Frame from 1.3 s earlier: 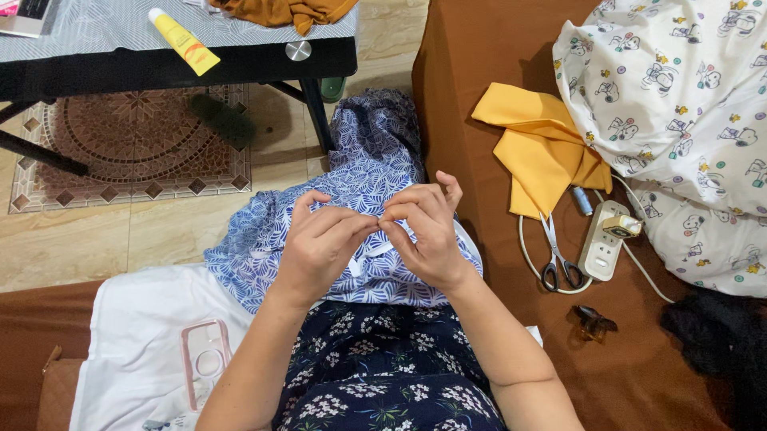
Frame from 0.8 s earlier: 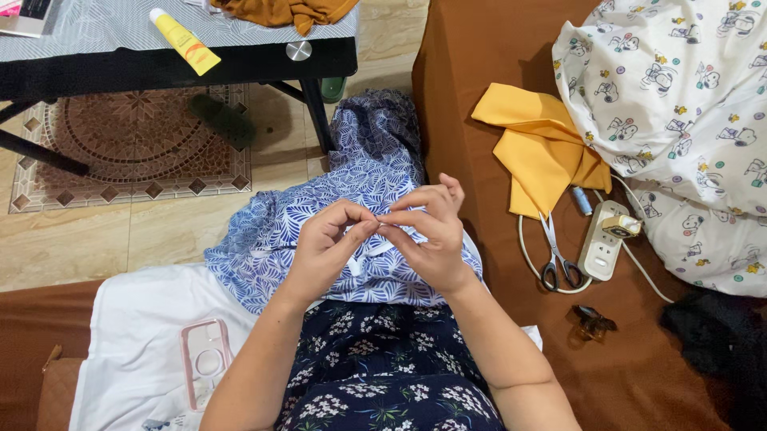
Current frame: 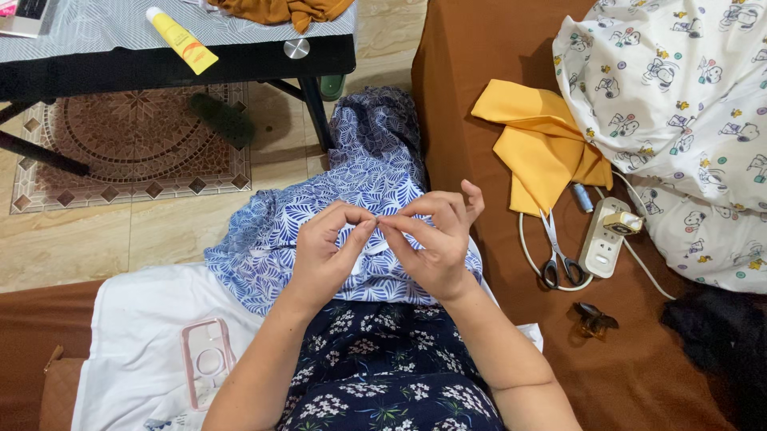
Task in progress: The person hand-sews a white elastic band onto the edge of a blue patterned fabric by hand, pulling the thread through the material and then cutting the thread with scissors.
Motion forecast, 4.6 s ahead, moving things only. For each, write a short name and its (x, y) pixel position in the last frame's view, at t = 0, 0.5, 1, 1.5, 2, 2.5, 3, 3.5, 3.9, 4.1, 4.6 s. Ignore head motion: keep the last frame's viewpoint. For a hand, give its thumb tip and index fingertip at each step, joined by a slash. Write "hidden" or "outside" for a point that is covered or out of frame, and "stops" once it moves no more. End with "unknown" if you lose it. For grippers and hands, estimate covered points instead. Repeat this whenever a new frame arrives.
sewing needle with thread: (376, 218) (383, 219) (385, 215) (381, 215) (376, 221) (379, 225) (378, 225) (418, 212) (476, 164) (474, 164) (386, 209)
left hand: (370, 225)/(372, 224) (376, 225)/(374, 215) (373, 228)/(383, 217) (374, 224)/(377, 216) (368, 226)/(372, 218) (368, 232)/(373, 204) (367, 234)/(365, 229) (303, 201)/(300, 200) (359, 244)/(359, 241) (372, 255)/(363, 238) (363, 268)/(363, 256)
right hand: (381, 223)/(383, 222) (384, 221)/(391, 220) (387, 217)/(391, 216) (383, 222)/(386, 220) (380, 232)/(381, 232) (382, 234)/(388, 233) (380, 229)/(385, 230) (424, 214)/(423, 214) (466, 174)/(464, 178) (462, 174)/(464, 171) (391, 241)/(382, 212)

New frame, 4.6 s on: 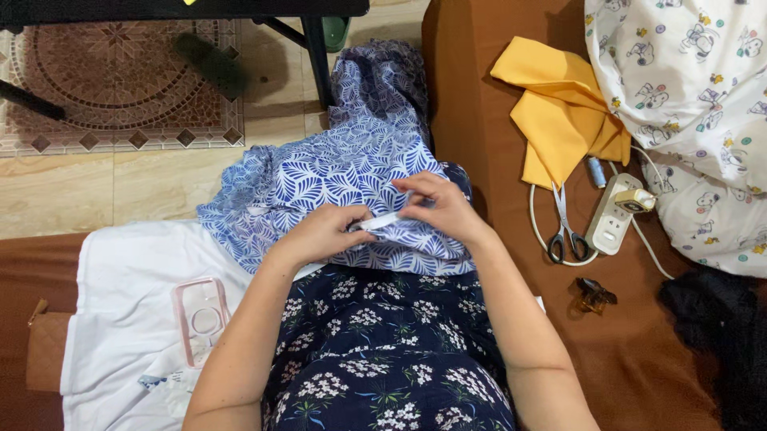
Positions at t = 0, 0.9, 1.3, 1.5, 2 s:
blue leaf-patterned fabric with white elastic edge: (351, 183) (360, 198) (354, 209) (354, 210) (357, 232)
sewing needle with thread: (399, 181) (460, 145) hidden hidden hidden
left hand: (371, 241)/(371, 229) (334, 204)/(327, 198) (342, 220)/(313, 148) (361, 266)/(368, 181) (353, 247)/(371, 148)
right hand: (402, 214)/(395, 184) (420, 209)/(427, 170) (375, 221)/(371, 184) (357, 149)/(339, 131) (413, 206)/(394, 136)

